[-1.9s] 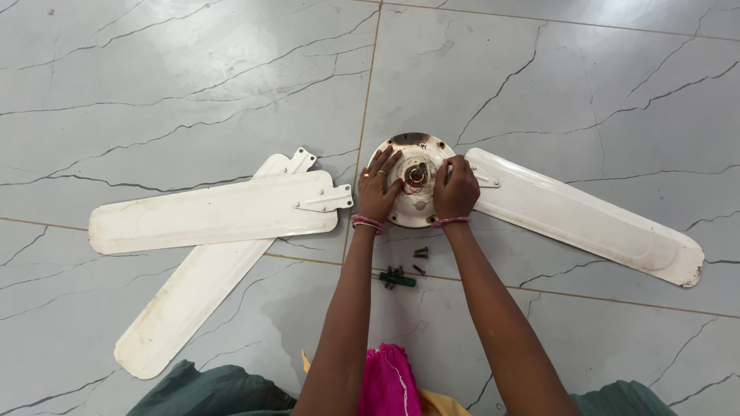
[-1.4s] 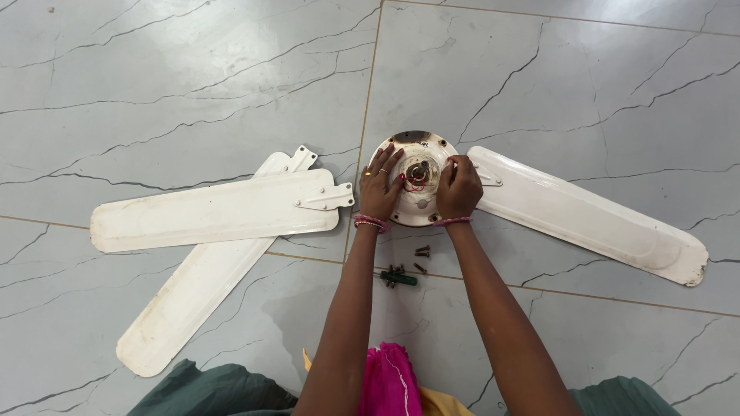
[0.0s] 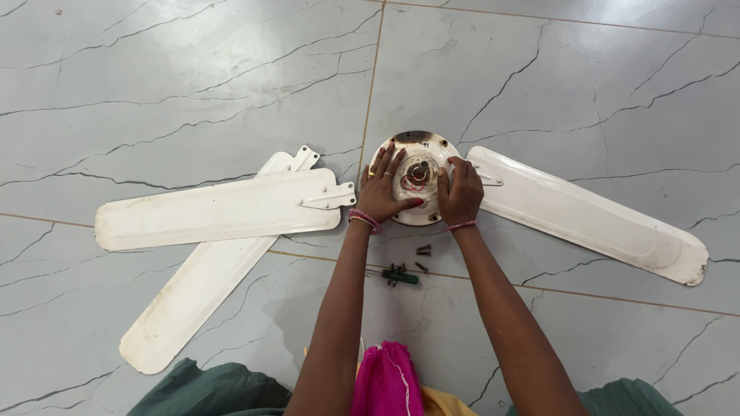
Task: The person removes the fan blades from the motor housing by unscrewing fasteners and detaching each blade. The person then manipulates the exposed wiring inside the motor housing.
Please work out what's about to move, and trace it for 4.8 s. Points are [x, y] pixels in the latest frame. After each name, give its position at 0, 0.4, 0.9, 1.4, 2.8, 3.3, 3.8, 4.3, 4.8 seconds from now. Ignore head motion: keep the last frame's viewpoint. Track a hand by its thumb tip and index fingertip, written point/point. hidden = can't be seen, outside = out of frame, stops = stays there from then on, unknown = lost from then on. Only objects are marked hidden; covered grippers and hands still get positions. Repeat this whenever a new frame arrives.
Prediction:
left hand: [423, 207]/[402, 151] [425, 207]/[404, 150] [429, 205]/[405, 144] [424, 224]/[409, 144] [422, 207]/[408, 146] [426, 207]/[408, 146] [432, 204]/[409, 144] [410, 180]/[348, 142] [420, 181]/[391, 151]
right hand: [442, 169]/[450, 161] [446, 169]/[451, 161] [447, 169]/[452, 160] [448, 169]/[453, 159] [447, 169]/[453, 160] [447, 169]/[452, 161] [437, 176]/[436, 150] [430, 176]/[456, 161] [431, 188]/[451, 165]

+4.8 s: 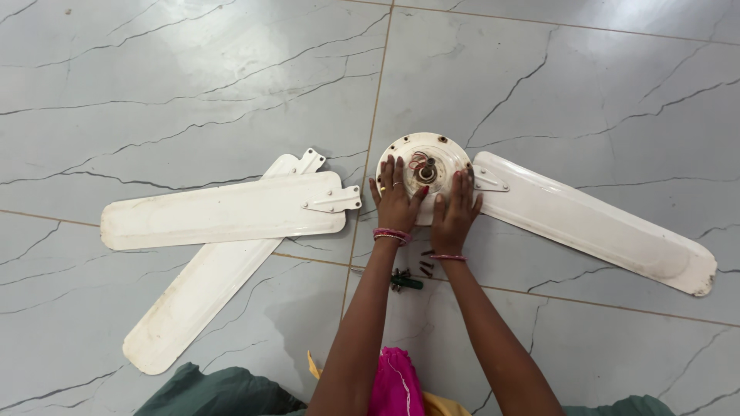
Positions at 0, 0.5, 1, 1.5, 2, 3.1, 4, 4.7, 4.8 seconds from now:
left hand: [427, 188]/[398, 158] [423, 193]/[405, 152] [415, 179]/[373, 145] [437, 211]/[406, 155] [435, 213]/[428, 161] [420, 199]/[418, 175] [410, 182]/[389, 165] [375, 180]/[380, 158] [374, 184]/[379, 161]
right hand: [438, 195]/[458, 172] [431, 195]/[460, 170] [442, 195]/[459, 176] [442, 178]/[455, 156] [442, 172]/[452, 152] [438, 172]/[443, 155] [421, 190]/[449, 168] [406, 195]/[442, 170] [412, 189]/[443, 164]

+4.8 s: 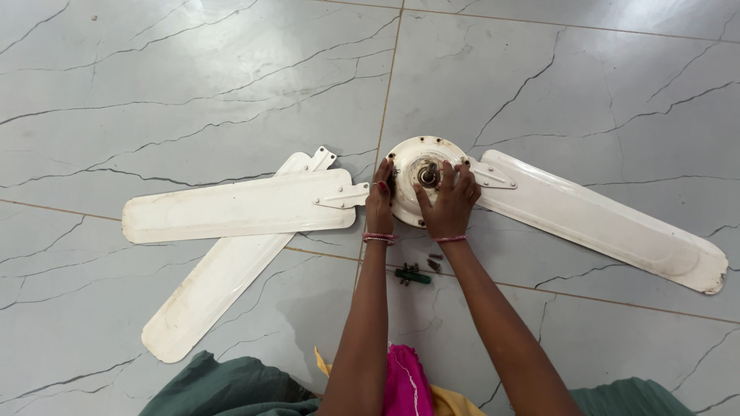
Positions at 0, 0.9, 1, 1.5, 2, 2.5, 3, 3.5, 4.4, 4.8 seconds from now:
left hand: [378, 180]/[383, 159] [377, 180]/[384, 162] [371, 185]/[379, 170] [379, 177]/[385, 166] [381, 176]/[384, 166] [390, 171]/[390, 170] [401, 182]/[388, 169] [412, 177]/[412, 158] [432, 186]/[426, 177] [433, 184]/[424, 176]
right hand: [415, 185]/[446, 161] [419, 189]/[446, 162] [419, 193]/[445, 164] [417, 190]/[451, 170] [417, 191]/[446, 169] [415, 190]/[444, 168] [414, 187]/[441, 165] [446, 179]/[459, 156] [447, 188]/[440, 177] [446, 188]/[442, 178]

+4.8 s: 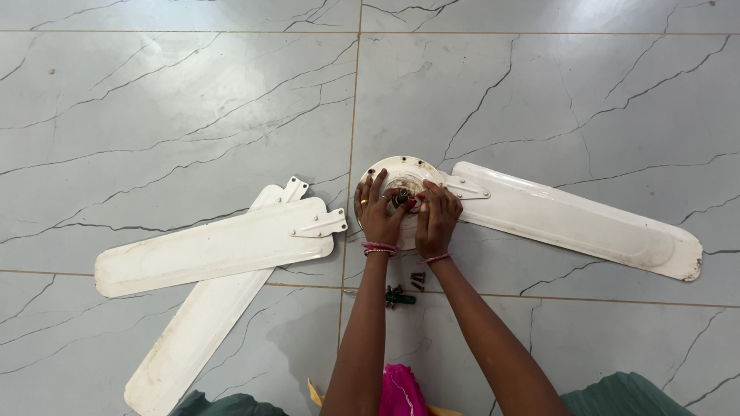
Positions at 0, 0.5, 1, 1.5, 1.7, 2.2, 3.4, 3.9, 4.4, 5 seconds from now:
right hand: [424, 204]/[419, 195] [418, 211]/[421, 189] [415, 208]/[418, 193] [415, 204]/[418, 190] [415, 201]/[418, 190] [422, 198]/[419, 193] [427, 200]/[423, 194] [418, 198]/[420, 188] [431, 198]/[432, 194] [425, 193]/[435, 177]

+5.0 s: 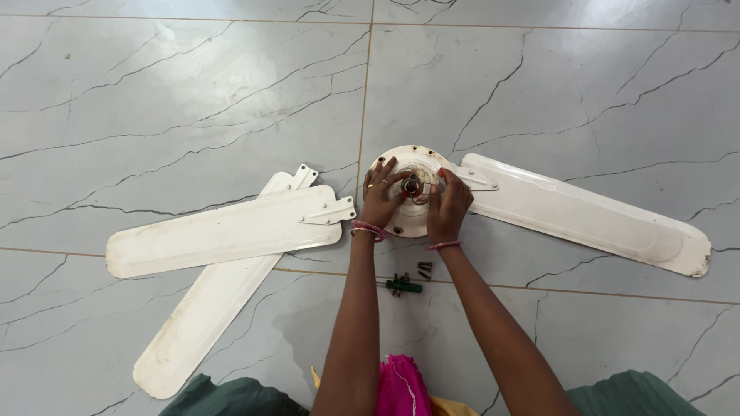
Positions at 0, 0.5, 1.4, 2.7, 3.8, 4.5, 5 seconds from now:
white fan blade: [229, 232] [229, 232] [229, 232] [247, 238] [259, 262] [262, 273] [262, 273]
left hand: [409, 195]/[410, 174] [354, 179]/[356, 168] [357, 183]/[359, 177] [359, 206]/[338, 186] [359, 205]/[337, 200] [386, 191]/[382, 179] [401, 262]/[392, 256]
right hand: [433, 186]/[443, 170] [382, 199]/[381, 193] [358, 216]/[360, 201] [384, 214]/[386, 206] [387, 212]/[387, 187] [385, 221]/[383, 195] [409, 277]/[401, 267]

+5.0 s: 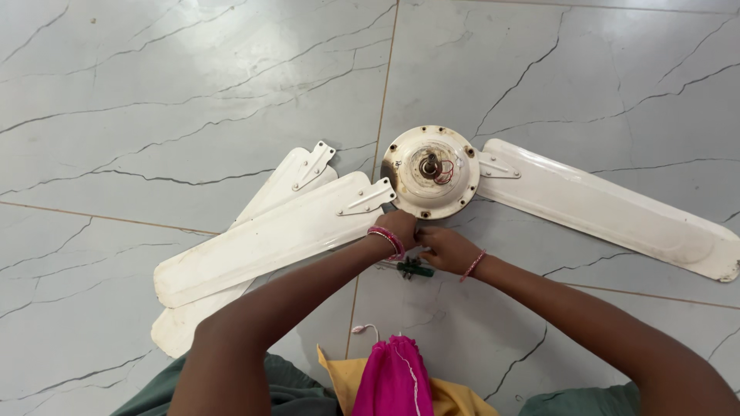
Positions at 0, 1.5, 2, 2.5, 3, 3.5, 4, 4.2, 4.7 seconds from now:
white fan blade: [273, 238] [273, 238] [273, 238] [282, 237] [279, 226] [269, 217] [274, 235] [283, 248] [286, 244]
small dark screw: hidden hidden [426, 208] [411, 191] [411, 184] [409, 181] [428, 175] [423, 175] [412, 177]
left hand: [417, 240]/[409, 233] [418, 263]/[413, 249] [419, 210]/[417, 201] [374, 206]/[362, 174] [372, 199]/[354, 186] [377, 197]/[361, 184] [382, 211]/[368, 194] [384, 218]/[367, 207] [380, 197]/[359, 187]
right hand: [424, 255]/[417, 244] [418, 259]/[417, 248] [433, 205]/[429, 204] [424, 184]/[417, 195] [421, 188]/[414, 168] [418, 181]/[416, 176] [430, 182]/[431, 174] [424, 180]/[424, 174] [412, 179]/[414, 173]

